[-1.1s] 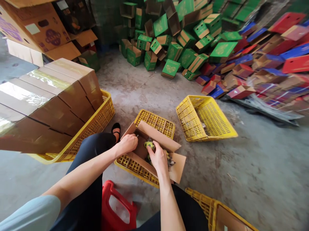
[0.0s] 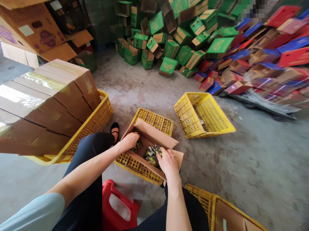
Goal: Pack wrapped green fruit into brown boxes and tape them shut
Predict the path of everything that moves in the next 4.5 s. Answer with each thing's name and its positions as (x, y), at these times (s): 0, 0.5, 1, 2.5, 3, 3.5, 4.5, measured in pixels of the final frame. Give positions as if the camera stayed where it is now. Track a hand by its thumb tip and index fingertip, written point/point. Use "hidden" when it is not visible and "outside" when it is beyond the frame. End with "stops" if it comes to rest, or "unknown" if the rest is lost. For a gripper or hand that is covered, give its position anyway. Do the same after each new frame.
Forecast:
plastic-wrapped green fruit: (153, 155) (145, 152) (146, 144) (153, 152) (148, 154) stops
left hand: (133, 140)/(137, 141) (133, 139)/(141, 134) (133, 140)/(139, 138) (141, 151)/(142, 148) (139, 151)/(141, 146) (137, 152)/(139, 144) (141, 144)/(142, 145)
right hand: (160, 154)/(160, 149) (150, 141)/(146, 138) (142, 150)/(139, 147) (160, 142)/(156, 142) (147, 149)/(149, 142) (145, 149)/(146, 141) (154, 151)/(152, 151)

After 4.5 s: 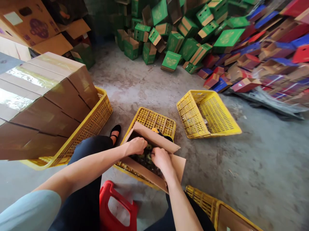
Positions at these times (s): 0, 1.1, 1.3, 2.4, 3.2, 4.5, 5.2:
plastic-wrapped green fruit: (149, 157) (159, 167) (158, 171) (167, 169) (171, 167) (171, 173) (170, 175)
right hand: (155, 155)/(153, 154) (159, 158)/(157, 154) (156, 156)/(154, 157) (166, 156)/(160, 156) (172, 155)/(166, 153) (172, 157)/(167, 160) (172, 159)/(167, 161)

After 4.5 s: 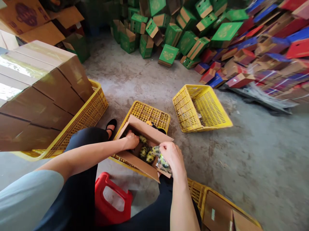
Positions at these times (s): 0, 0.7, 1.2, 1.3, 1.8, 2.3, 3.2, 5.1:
brown cardboard box: (143, 147) (143, 147) (143, 147) (143, 147) (143, 147) (143, 147) (143, 147) (132, 152)
plastic-wrapped green fruit: (163, 160) (162, 163) (153, 159) (153, 159) (153, 164) (144, 145) (137, 148) (137, 160)
left hand: (136, 142)/(136, 140) (139, 147)/(140, 145) (139, 144)/(142, 141) (138, 141)/(140, 137) (137, 138)/(134, 137) (134, 139)/(131, 138) (133, 139)/(135, 138) (118, 122)/(121, 116)
right hand: (164, 147)/(160, 149) (164, 148)/(159, 150) (155, 145)/(153, 142) (154, 146)/(152, 141) (151, 151)/(147, 147) (147, 136)/(146, 139) (141, 146)/(136, 136) (164, 160)/(169, 154)

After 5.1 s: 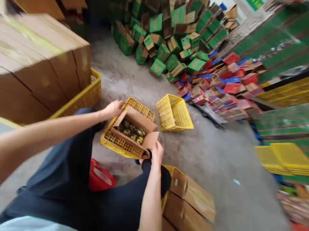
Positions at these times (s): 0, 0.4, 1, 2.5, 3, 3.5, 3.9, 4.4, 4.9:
brown cardboard box: (134, 130) (135, 130) (135, 134) stops
left hand: (122, 108)/(125, 104) (120, 119)/(121, 116) (117, 120)/(120, 116) (118, 129)/(121, 129) unknown

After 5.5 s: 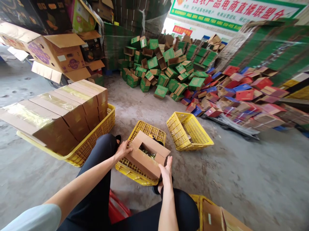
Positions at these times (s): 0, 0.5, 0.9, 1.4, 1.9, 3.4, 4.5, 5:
brown cardboard box: (147, 156) (146, 158) (146, 158) (146, 158) (146, 158) (146, 159) (144, 163) (144, 162)
left hand: (131, 148)/(130, 141) (131, 149)/(131, 141) (131, 149)/(131, 142) (131, 149)/(131, 142) (131, 149)/(134, 143) (134, 145)/(132, 139) (134, 148)/(134, 148) (133, 148)/(132, 144)

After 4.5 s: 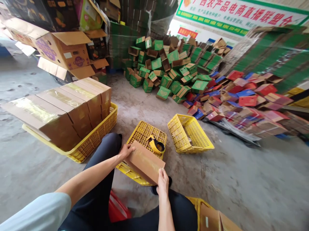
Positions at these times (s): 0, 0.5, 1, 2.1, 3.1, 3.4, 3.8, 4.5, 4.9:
brown cardboard box: (145, 162) (145, 161) (145, 161) (145, 159) (134, 160) stops
yellow tape dispenser: (156, 145) (156, 145) (156, 145) (159, 139) (148, 154) (147, 153) (145, 151) stops
left hand: (136, 148)/(136, 147) (135, 147)/(133, 144) (136, 147)/(134, 143) (136, 146)/(135, 143) (140, 138)/(139, 146) (140, 143)/(140, 144) (135, 142)/(136, 142) (133, 140)/(133, 141) (129, 139)/(130, 140)

